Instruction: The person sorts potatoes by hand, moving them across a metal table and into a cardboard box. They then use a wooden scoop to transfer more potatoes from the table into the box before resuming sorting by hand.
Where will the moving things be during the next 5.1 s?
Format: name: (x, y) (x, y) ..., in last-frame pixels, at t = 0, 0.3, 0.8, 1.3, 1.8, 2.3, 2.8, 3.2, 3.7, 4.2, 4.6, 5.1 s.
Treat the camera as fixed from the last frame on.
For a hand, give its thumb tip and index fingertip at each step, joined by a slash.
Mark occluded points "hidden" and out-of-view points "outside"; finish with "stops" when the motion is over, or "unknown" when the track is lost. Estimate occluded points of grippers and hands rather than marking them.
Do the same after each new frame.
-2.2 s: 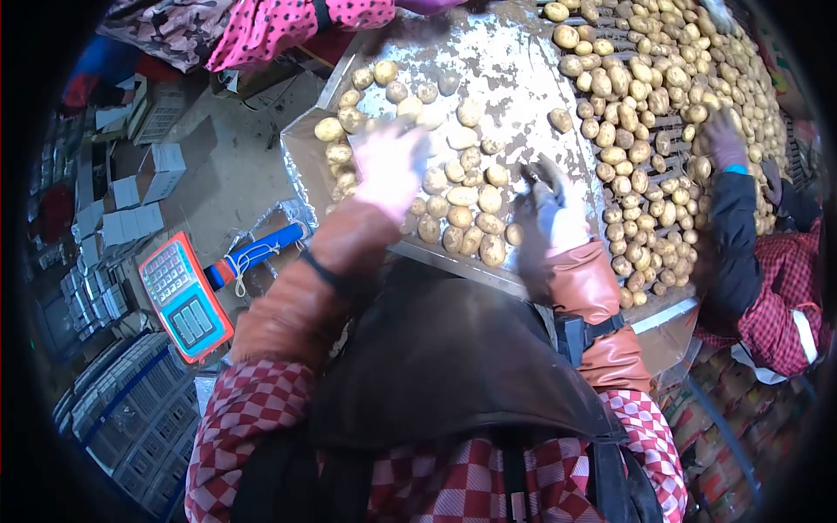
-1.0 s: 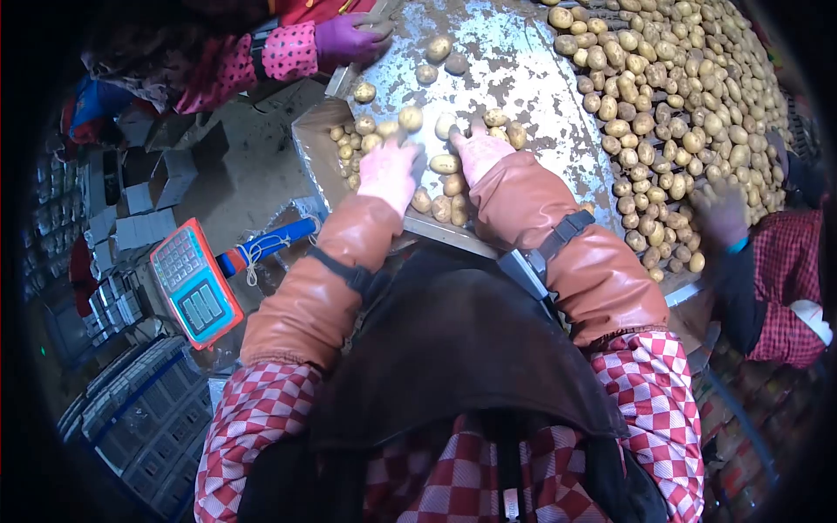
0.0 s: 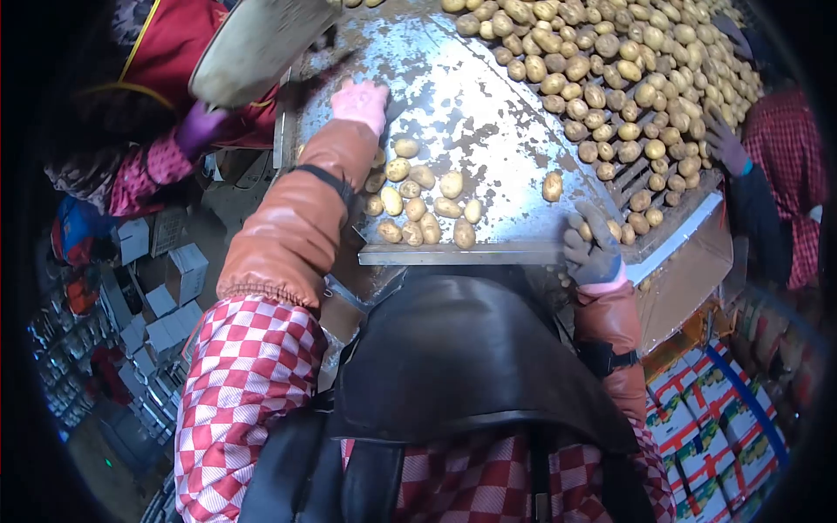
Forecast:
small brownish potato: (585, 230) (632, 284) hidden hidden hidden hidden hidden hidden hidden hidden hidden hidden
small yellow potato: hidden hidden hidden hidden hidden hidden hidden hidden (332, 326) (419, 294) (442, 291) (477, 286)
small bunch of potatoes: (416, 196) (416, 196) (426, 205) (416, 192) (411, 208) (390, 215) (421, 201) (336, 229) hidden hidden hidden hidden
left hand: (379, 106)/(385, 97) (402, 144)/(380, 146) (414, 174)/(402, 164) (535, 203)/(524, 211) (387, 293)/(395, 279) (328, 301)/(340, 301) (334, 318)/(341, 312) (334, 320)/(342, 320) (317, 311)/(331, 304) (405, 273)/(409, 256) (462, 302)/(474, 284) (492, 299)/(474, 259)
right hand: (600, 216)/(582, 208) (647, 258)/(633, 267) (657, 306)/(652, 290) (670, 347)/(663, 342) (480, 216)/(480, 171) (399, 220)/(402, 180) (448, 189)/(436, 171) (371, 201)/(352, 184) (337, 323)/(335, 311) (412, 305)/(403, 273) (485, 280)/(469, 285) (501, 264)/(471, 271)

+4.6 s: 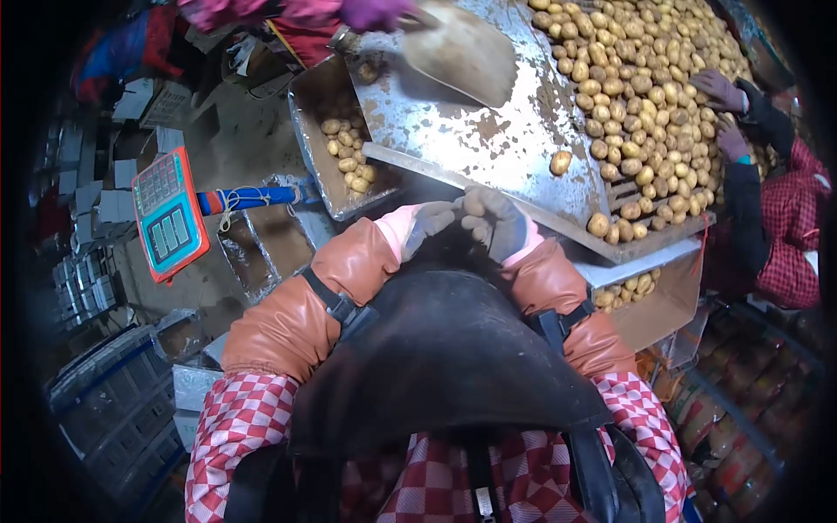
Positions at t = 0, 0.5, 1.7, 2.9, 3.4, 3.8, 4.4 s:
small yellow potato: (430, 205) (473, 203) hidden (416, 252) (408, 245) (451, 261) hidden
taped cardboard box: (340, 141) (340, 141) (340, 141) (329, 137) (328, 141) (318, 137) hidden
left hand: (454, 211)/(468, 204) (484, 220)/(480, 175) (426, 199)/(454, 247) (329, 189)/(332, 192) (335, 200)/(339, 203) (329, 212)/(330, 202) (391, 127)/(386, 117)
right hand: (485, 195)/(464, 202) (505, 189)/(470, 191) (433, 233)/(430, 219) (411, 209)/(414, 230) (397, 201)/(404, 201) (472, 239)/(473, 233) (497, 264)/(500, 253)

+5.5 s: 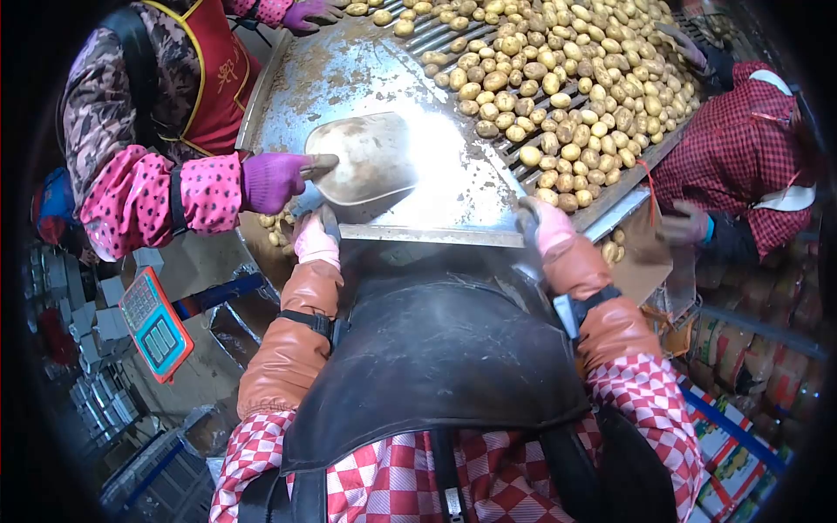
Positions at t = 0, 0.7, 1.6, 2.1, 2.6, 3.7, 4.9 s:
left hand: (334, 210)/(330, 208) (346, 232)/(349, 209) (343, 214)/(354, 191) (336, 219)/(327, 203) stops
right hand: (523, 214)/(523, 206) (511, 224)/(508, 212) (593, 197)/(600, 183) (577, 191)/(583, 174) (494, 203)/(484, 183) (575, 155)/(590, 135) (547, 179)/(570, 155)

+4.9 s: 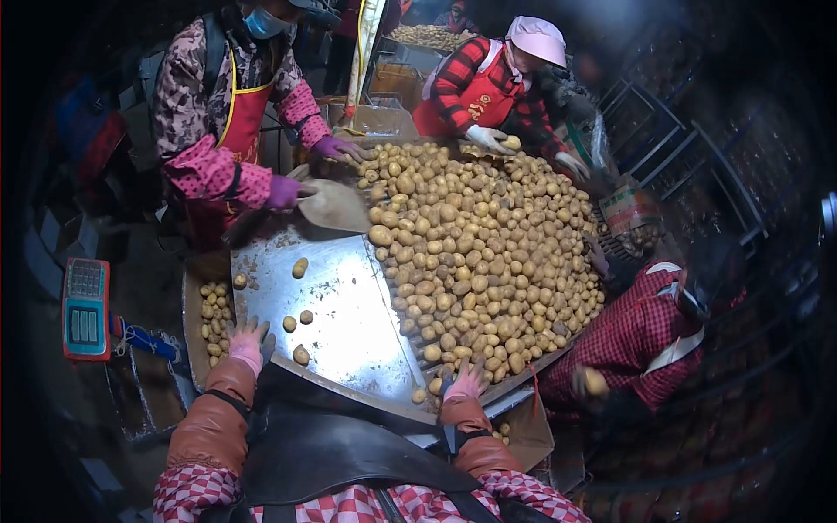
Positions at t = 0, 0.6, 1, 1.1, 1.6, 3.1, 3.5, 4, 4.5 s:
left hand: (275, 341)/(271, 325) (274, 339)/(271, 325) (276, 338)/(271, 323) (279, 339)/(271, 322) (321, 366)/(323, 352) (307, 341)/(303, 313) (345, 330)/(338, 303) (353, 352)/(350, 325) (308, 350)/(300, 320)

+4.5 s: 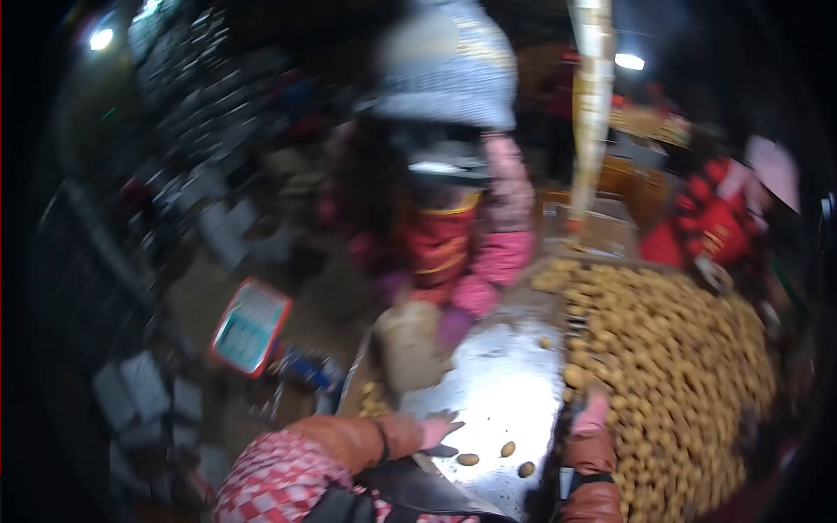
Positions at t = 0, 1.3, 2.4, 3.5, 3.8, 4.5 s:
large round potato: (575, 377) (617, 420) outside hidden hidden hidden
left hand: (459, 451)/(466, 422) (468, 466)/(487, 434) (542, 433)/(548, 417) (526, 454)/(536, 427) (505, 458)/(527, 434) (448, 447)/(447, 431)
right hand: (583, 400)/(592, 383) (631, 428)/(623, 408) outside outside (588, 515)/(613, 511) (527, 466)/(531, 461)

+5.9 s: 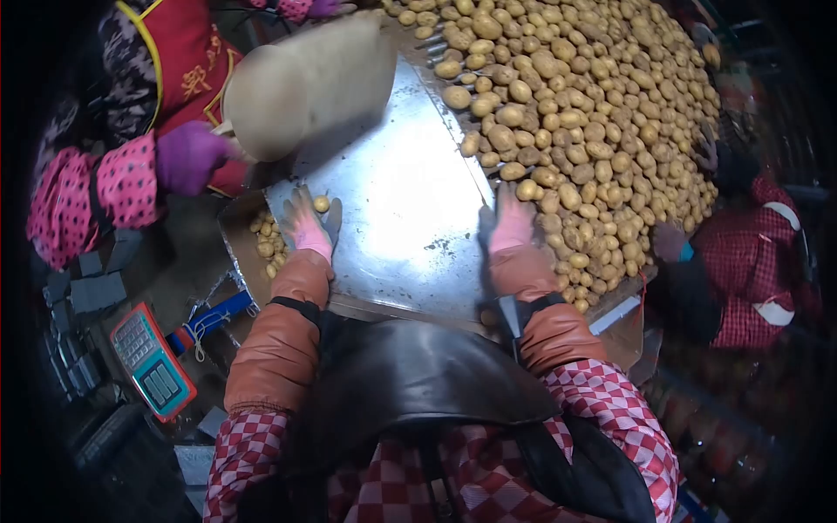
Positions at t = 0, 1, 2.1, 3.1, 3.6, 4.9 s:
large bunch of potatoes: (575, 235) (561, 229) (480, 268) (449, 253) (467, 265) (436, 255)
left hand: (337, 207)/(306, 187) (357, 214)/(334, 190) (374, 203)/(365, 172) (421, 183)/(413, 149) (466, 223)/(476, 187) (363, 245)/(363, 224)
right hand: (484, 211)/(504, 183) (528, 246)/(536, 231) (567, 86)/(579, 79) (443, 111)/(447, 97) (487, 201)/(489, 176) (390, 292)/(384, 261)

